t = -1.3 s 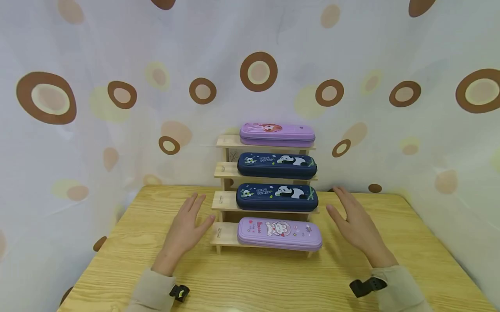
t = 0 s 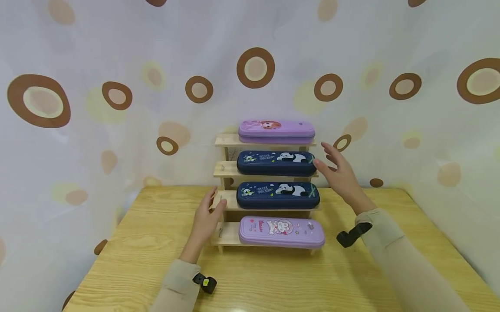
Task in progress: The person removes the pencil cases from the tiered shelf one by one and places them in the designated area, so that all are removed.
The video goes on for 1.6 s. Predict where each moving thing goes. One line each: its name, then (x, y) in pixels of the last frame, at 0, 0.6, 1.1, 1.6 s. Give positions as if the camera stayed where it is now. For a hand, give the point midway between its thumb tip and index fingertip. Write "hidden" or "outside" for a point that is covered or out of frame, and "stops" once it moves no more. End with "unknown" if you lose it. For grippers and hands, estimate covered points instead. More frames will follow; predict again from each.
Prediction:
right hand: (321, 151) (314, 133) (307, 128) (305, 130)

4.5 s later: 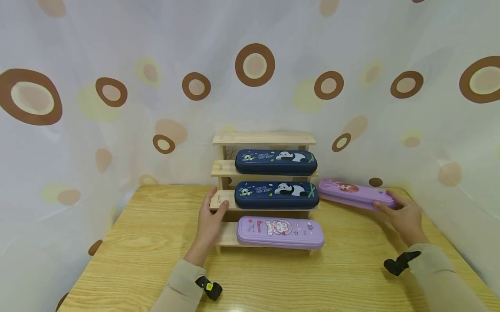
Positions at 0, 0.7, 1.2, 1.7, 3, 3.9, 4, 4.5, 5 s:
navy panda pencil case: (276, 162) (276, 162) (276, 162) (276, 162) (276, 162) (276, 162) (277, 162) (277, 162) (289, 165)
right hand: (382, 194) (381, 199) (382, 196) (375, 189) (324, 166) (306, 158) (304, 158) (304, 158) (315, 162)

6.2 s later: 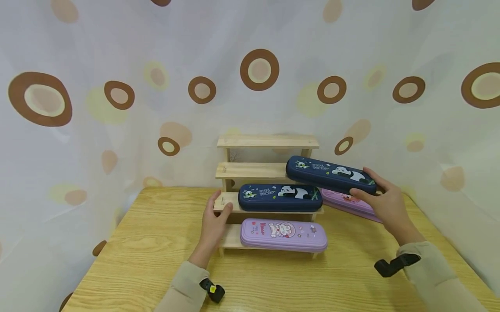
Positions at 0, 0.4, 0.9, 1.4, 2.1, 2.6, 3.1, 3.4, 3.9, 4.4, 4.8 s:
navy panda pencil case: (330, 176) (343, 179) (361, 184) (372, 193) (368, 213) (361, 218) stops
right hand: (360, 176) (374, 181) (392, 187) (403, 198) (397, 213) (388, 217) (385, 220) (385, 221) (385, 216) (369, 209) (345, 204)

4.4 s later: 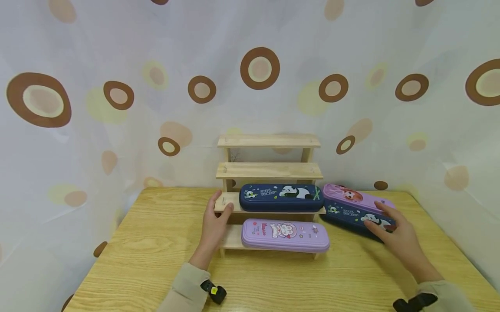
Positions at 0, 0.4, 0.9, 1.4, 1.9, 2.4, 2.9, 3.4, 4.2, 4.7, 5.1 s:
navy panda pencil case: (282, 197) (282, 197) (282, 197) (282, 197) (282, 197) (290, 199) (302, 204) (320, 207) (350, 214) (371, 220) (378, 229)
right hand: (371, 209) (347, 204) (324, 196) (312, 191) (306, 195) (315, 198) (327, 202) (347, 206) (378, 214) (398, 223) (407, 231)

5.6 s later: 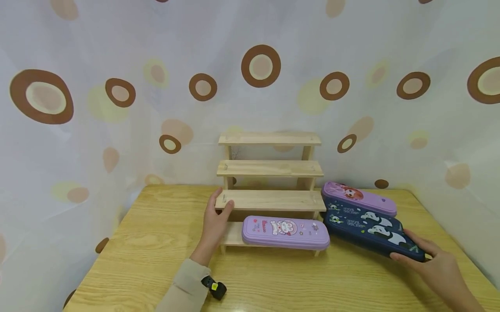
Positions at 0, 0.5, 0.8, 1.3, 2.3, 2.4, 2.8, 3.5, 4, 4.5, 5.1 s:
right hand: (400, 235) (397, 238) (396, 239) (396, 242) (384, 229) (376, 229) (343, 228) (314, 228) (309, 230) stops

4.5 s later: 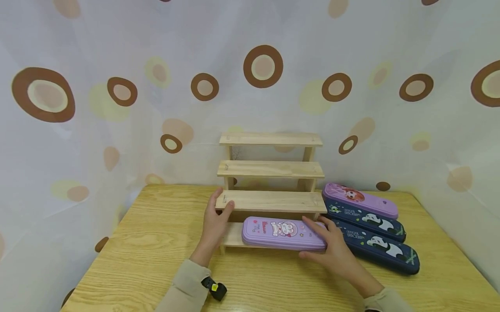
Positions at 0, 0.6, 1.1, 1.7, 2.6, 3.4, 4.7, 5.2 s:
lilac pencil case with white cartoon animal: (284, 233) (285, 234) (291, 238) (298, 240) (336, 248) (373, 257) (384, 278) (383, 278)
right hand: (304, 232) (306, 234) (312, 236) (319, 238) (357, 246) (394, 255) (406, 276) (402, 279)

